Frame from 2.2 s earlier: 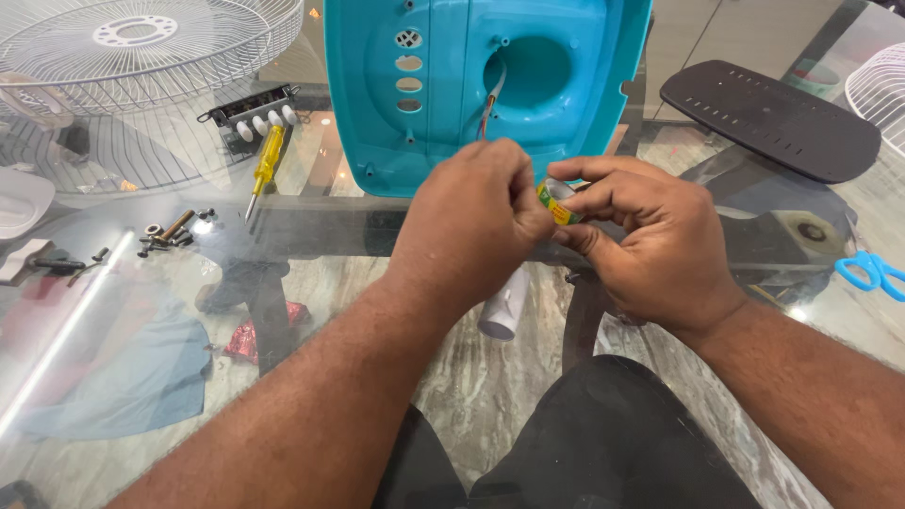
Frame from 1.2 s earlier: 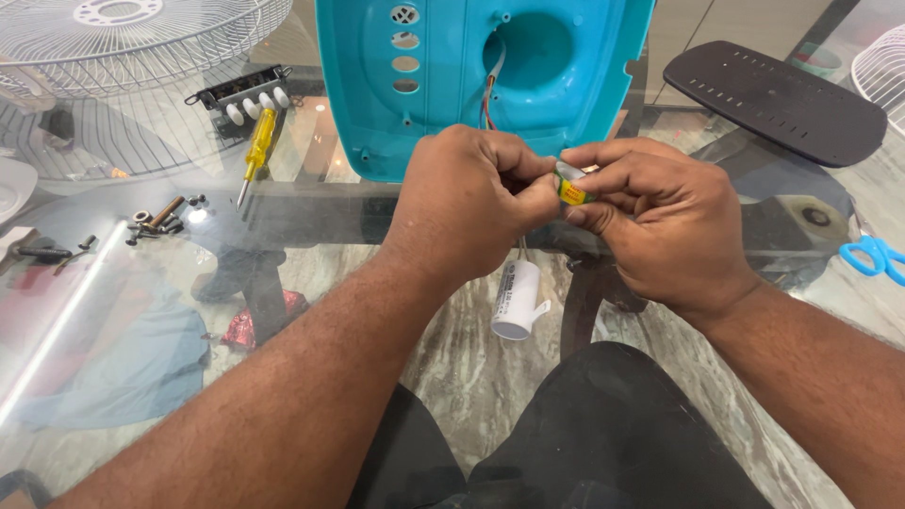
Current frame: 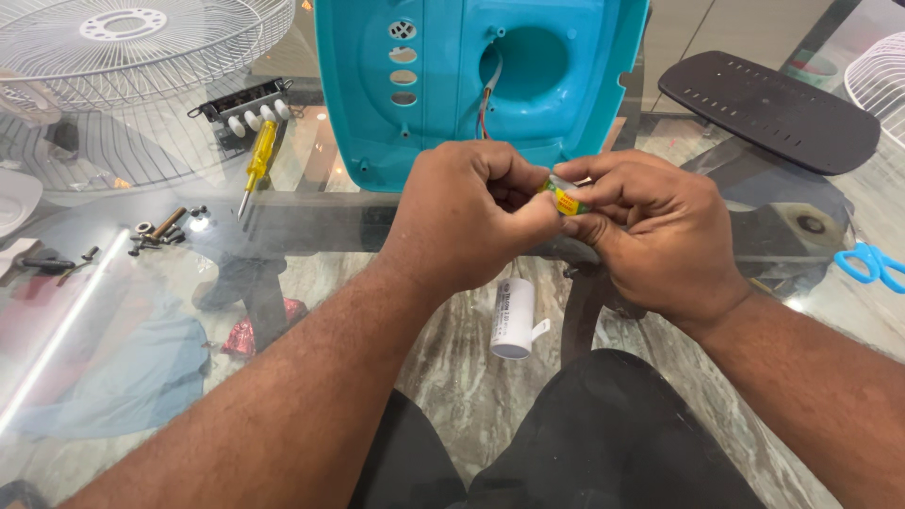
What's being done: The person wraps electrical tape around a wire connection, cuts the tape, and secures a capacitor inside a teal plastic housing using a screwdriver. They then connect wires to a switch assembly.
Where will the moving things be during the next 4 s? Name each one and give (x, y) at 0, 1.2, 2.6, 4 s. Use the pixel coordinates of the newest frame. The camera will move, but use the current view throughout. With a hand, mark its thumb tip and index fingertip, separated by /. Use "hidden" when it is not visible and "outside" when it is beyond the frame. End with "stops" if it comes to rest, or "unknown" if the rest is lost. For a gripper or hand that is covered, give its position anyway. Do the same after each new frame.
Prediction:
yellow-green tape roll: (566, 197) (571, 190) (566, 198) (559, 214)
white cylindrical capacitor: (513, 318) (509, 325) (497, 326) (490, 333)

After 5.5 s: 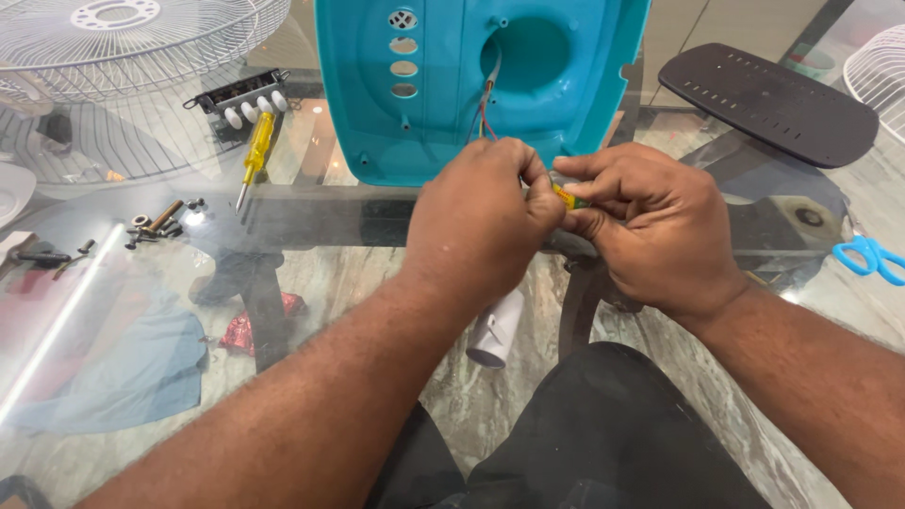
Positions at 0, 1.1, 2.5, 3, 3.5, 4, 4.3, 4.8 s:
yellow-green tape roll: (564, 194) (551, 194) (565, 197) (574, 190) (617, 209) (598, 222) (589, 223) (591, 201)
multicolored wire bundle: (484, 110) (497, 100) (505, 107) (506, 108) (509, 101) (508, 112) stops
left hand: (548, 189)/(529, 186) (553, 199)/(539, 194) (559, 205)/(548, 194) (569, 195)/(570, 176) (603, 208)/(597, 192) (583, 221)/(568, 213) (575, 207)/(549, 204) (610, 234)/(606, 160)
right hand: (567, 218)/(575, 203) (576, 189)/(563, 211) (596, 188)/(557, 198) (604, 199)/(575, 207) (625, 242)/(623, 227) (611, 243)/(597, 232) (605, 247)/(590, 235) (611, 218)/(573, 225)

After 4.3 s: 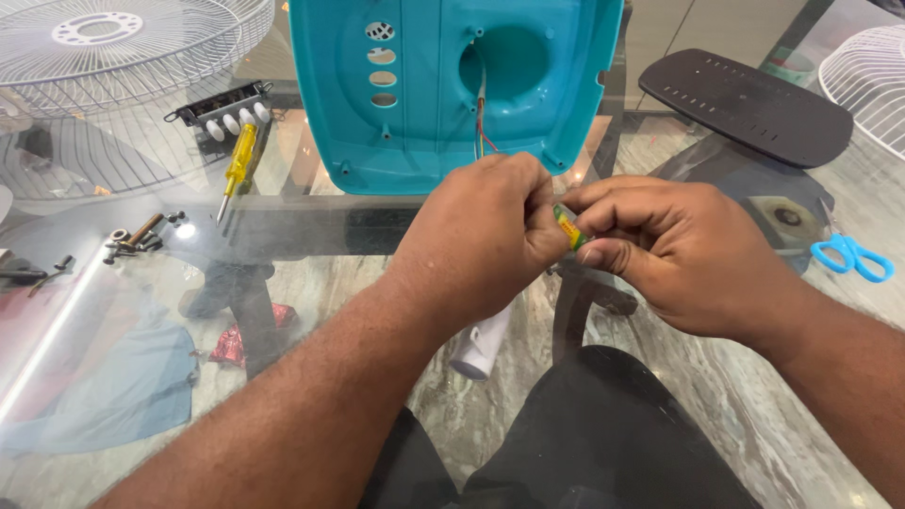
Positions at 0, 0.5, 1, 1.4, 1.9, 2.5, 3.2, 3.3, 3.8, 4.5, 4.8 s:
yellow-green tape roll: (567, 228) (569, 206) (536, 218) (531, 225) (534, 212) (528, 207) (532, 200) (535, 201) (536, 213) (535, 214) (533, 206)
white cylindrical capacitor: (481, 344) (483, 337) (473, 329) stops
left hand: (552, 212)/(527, 210) (586, 238)/(581, 165) (548, 242)/(535, 185) (544, 234)/(543, 208) (535, 213)/(538, 190) (542, 221)/(529, 177) (536, 214)/(536, 163) (542, 224)/(542, 162) (549, 247)/(548, 186) (546, 246)/(545, 195) (549, 236)/(541, 184)
right hand: (584, 251)/(570, 239) (588, 222)/(553, 230) (577, 230)/(554, 212) (565, 241)/(555, 239) (574, 209)/(556, 191) (566, 215)/(558, 228) (567, 211)/(558, 200) (556, 220)/(554, 193) (557, 222)/(560, 215) (553, 226)/(555, 228) (555, 220)/(562, 187)

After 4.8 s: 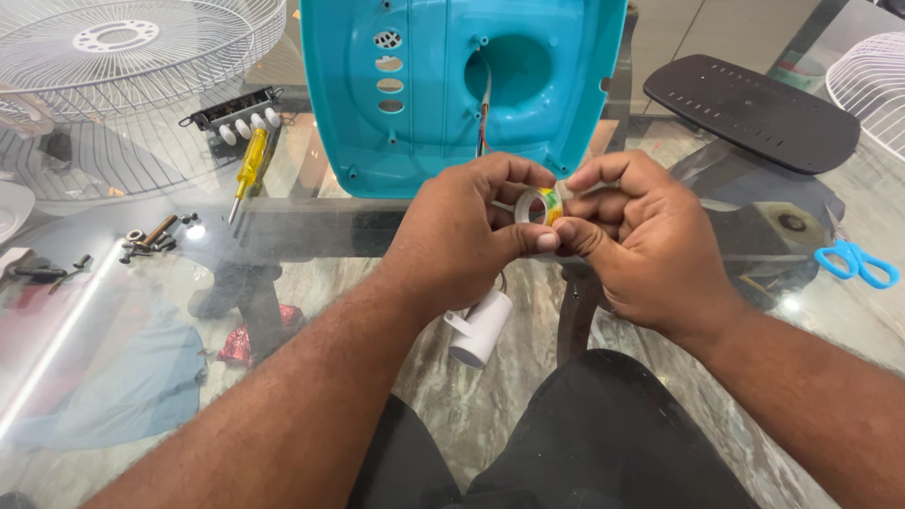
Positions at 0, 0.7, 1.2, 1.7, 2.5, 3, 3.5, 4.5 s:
yellow-green tape roll: (540, 208) (544, 223) (547, 225) (548, 231) (551, 225) (559, 226) (553, 208) (580, 191)
left hand: (555, 238)/(548, 186) (557, 260)/(553, 202) (563, 255)/(559, 198) (563, 263)/(564, 207) (565, 259)/(565, 205) (574, 255)/(575, 203) (562, 236)/(550, 164) (569, 221)/(552, 167)
right hand: (562, 222)/(569, 189) (576, 223)/(572, 218) (582, 219)/(578, 218) (575, 222)/(584, 223) (579, 217)/(595, 197) (580, 216)/(615, 196) (595, 214)/(584, 189) (593, 213)/(571, 203)

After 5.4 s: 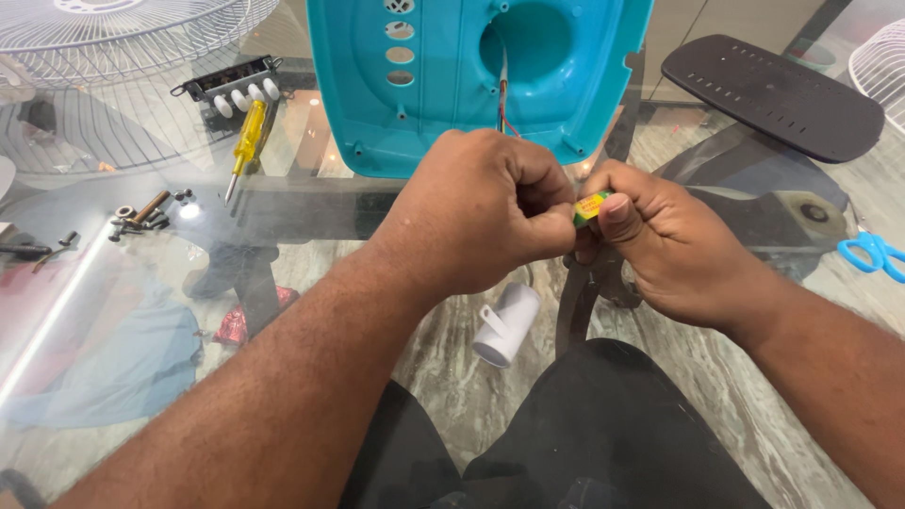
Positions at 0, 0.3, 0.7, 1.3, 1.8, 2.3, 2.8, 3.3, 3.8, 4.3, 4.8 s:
yellow-green tape roll: (591, 208) (593, 208) (596, 203) (590, 200) (589, 197) (588, 212) (608, 197) (589, 191) (567, 201) (569, 179) (576, 176)
white cylindrical capacitor: (505, 325) (506, 325) (507, 322) (506, 328) (503, 322) (506, 321) (508, 320) (504, 312) (505, 310) (518, 303) (524, 306)
left hand: (568, 225)/(550, 221) (579, 222)/(544, 224) (570, 187)/(556, 201) (563, 210)/(542, 211) (517, 155)/(546, 154) (560, 207)/(544, 223) (562, 230)/(531, 172) (509, 215)/(508, 186) (502, 213)/(507, 204) (557, 191)/(544, 177) (580, 205)/(550, 193)
right hand: (611, 201)/(585, 230) (615, 197)/(585, 230) (635, 181)/(587, 218) (622, 175)/(575, 213) (575, 223)/(591, 216) (584, 245)/(607, 230) (620, 207)/(620, 216) (606, 222)/(592, 203) (572, 229)/(576, 207) (573, 202)/(580, 195) (565, 205)/(588, 195)

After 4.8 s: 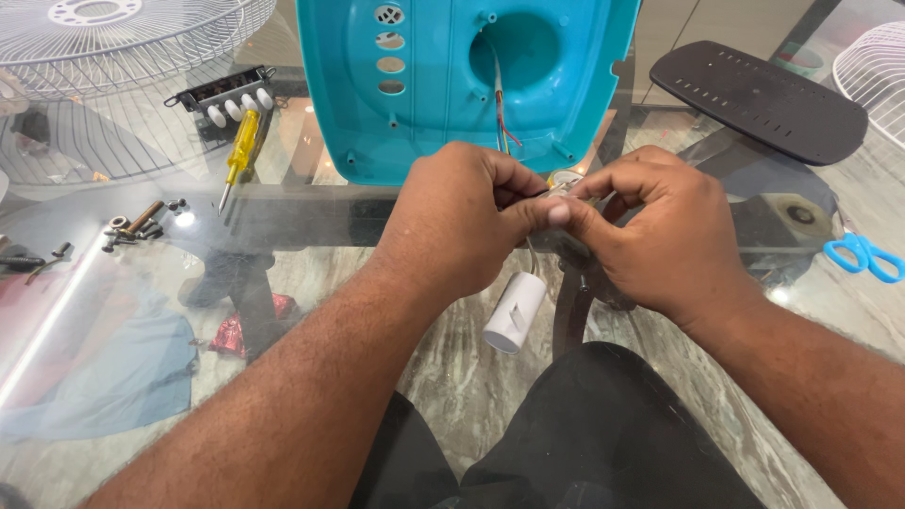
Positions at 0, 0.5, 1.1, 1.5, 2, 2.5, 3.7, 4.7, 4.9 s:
yellow-green tape roll: (564, 185) (568, 183) (575, 215) (560, 169) (572, 215) (556, 206) (563, 188) (557, 158) (553, 157)
white cylindrical capacitor: (515, 312) (521, 316) (517, 324) (517, 321) (521, 313) (539, 309) (551, 317) (542, 321) (549, 324)
left hand: (568, 213)/(539, 201) (541, 189)/(534, 207) (559, 208)/(548, 208) (546, 205)/(532, 207) (533, 196)/(522, 207) (549, 182)/(543, 206) (560, 184)/(557, 202) (554, 190)/(556, 211) (560, 200)/(548, 222)
right hand: (554, 213)/(576, 203) (556, 212)/(574, 196) (599, 198)/(572, 203) (574, 138)/(565, 166) (585, 230)/(559, 242) (541, 232)/(529, 237) (591, 171)/(563, 199) (560, 160)/(534, 172) (579, 153)/(538, 161)

